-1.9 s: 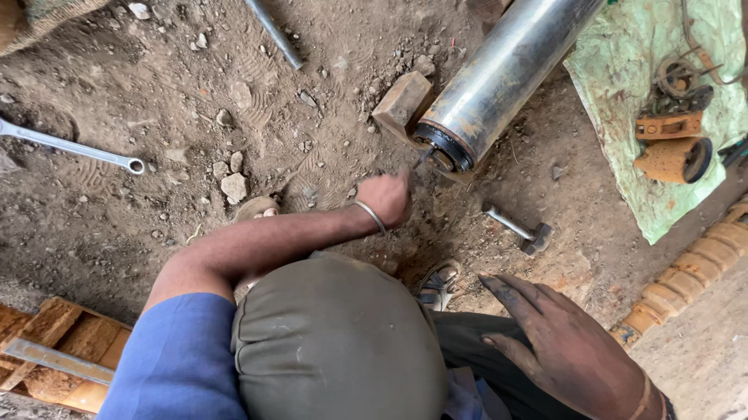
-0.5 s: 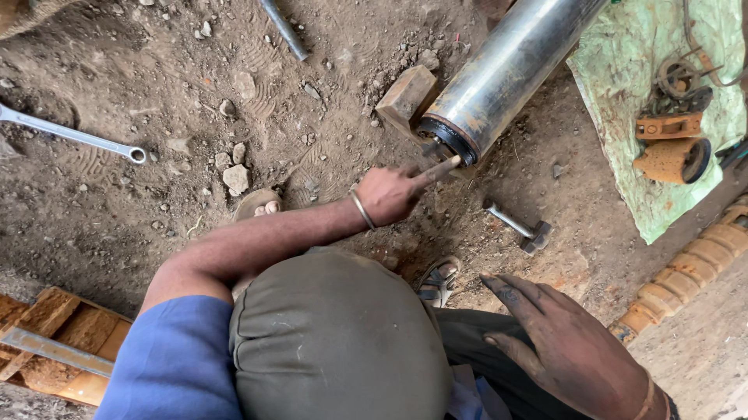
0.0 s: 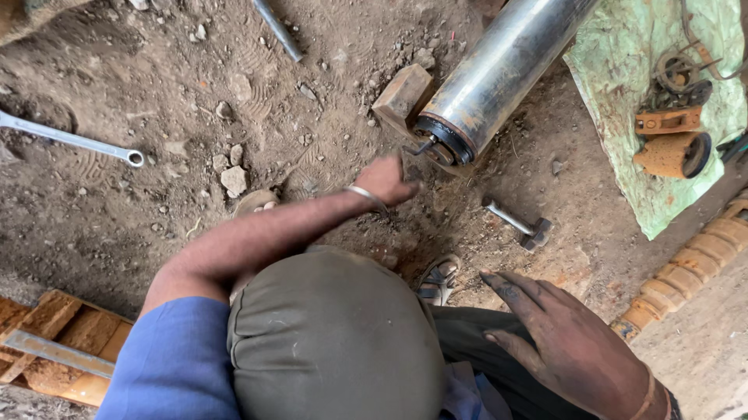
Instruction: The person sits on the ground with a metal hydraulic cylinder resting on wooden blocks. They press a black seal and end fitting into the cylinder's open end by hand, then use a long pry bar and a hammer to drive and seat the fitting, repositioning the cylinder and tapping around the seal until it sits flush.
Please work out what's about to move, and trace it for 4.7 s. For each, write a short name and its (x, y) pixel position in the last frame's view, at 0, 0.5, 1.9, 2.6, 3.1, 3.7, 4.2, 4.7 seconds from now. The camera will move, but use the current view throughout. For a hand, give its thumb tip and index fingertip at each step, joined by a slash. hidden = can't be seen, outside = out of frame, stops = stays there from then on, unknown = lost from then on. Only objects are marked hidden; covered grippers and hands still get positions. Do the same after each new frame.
small dark hex key: (423, 147) (418, 157) (390, 151) stops
left hand: (424, 191)/(412, 176) (424, 167)/(419, 160) (436, 145)/(424, 136) (427, 141)/(414, 129) (436, 143)/(422, 145) (425, 145)/(417, 144) (425, 145)/(418, 144) (431, 145)/(422, 146)
right hand: (493, 338)/(491, 272) (489, 335)/(483, 267) (493, 322)/(489, 258) (489, 324)/(484, 257) (488, 322)/(487, 259) (494, 322)/(487, 253) stops

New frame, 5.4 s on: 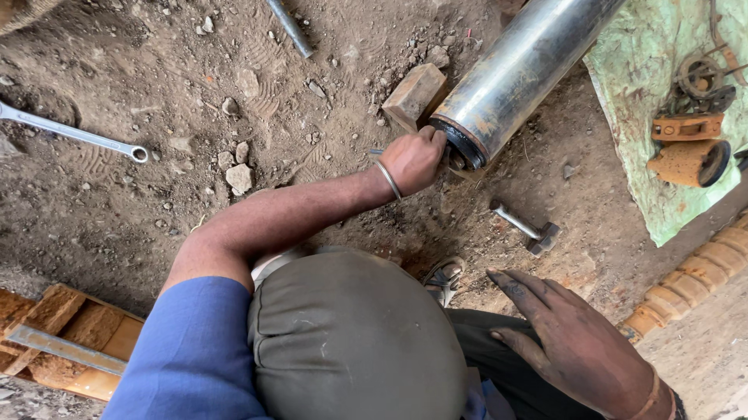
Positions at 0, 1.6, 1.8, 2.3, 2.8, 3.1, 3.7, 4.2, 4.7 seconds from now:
small dark hex key: (397, 150) outside outside outside hidden hidden hidden hidden hidden
left hand: (445, 148)/(432, 147) outside outside (329, 222)/(318, 193) (423, 269)/(404, 233) outside/(537, 396) outside/(717, 120) outside (672, 2)/outside
right hand: (498, 336)/(496, 266) (510, 313)/(519, 264) (507, 333)/(507, 276) (463, 324)/(445, 272) (461, 333)/(458, 296) outside/(629, 414) outside outside outside

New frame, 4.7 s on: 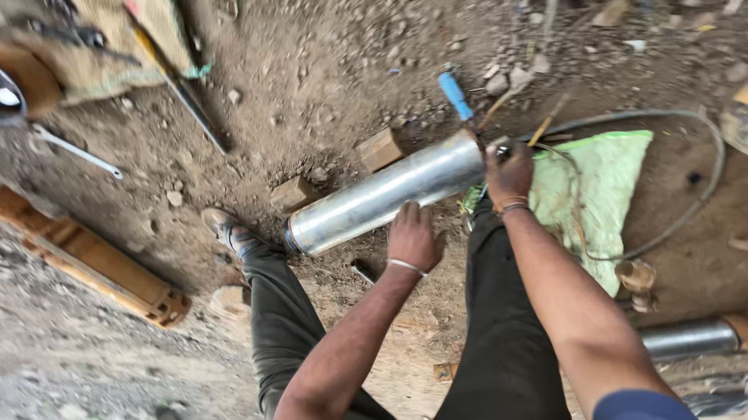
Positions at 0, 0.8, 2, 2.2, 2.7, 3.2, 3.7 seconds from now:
shiny steel cylinder: (388, 194) (413, 198) (424, 197) (408, 204) (377, 216) (357, 214) (351, 214)
blue-handled screwdriver: (462, 107) (462, 107) (462, 107) (462, 107) (462, 107) (462, 107) (478, 108)
left hand: (443, 233)/(430, 207) (456, 187)/(437, 163) (304, 232)/(309, 232) (291, 236)/(297, 233) (261, 241)/(267, 245) (333, 197)/(312, 207) (330, 197)/(317, 203)
right hand: (485, 131)/(508, 124) (490, 125)/(487, 136) (483, 138)/(492, 147) (496, 129)/(503, 142) (483, 136)/(495, 148) (446, 161)/(451, 160) (518, 130)/(517, 122)

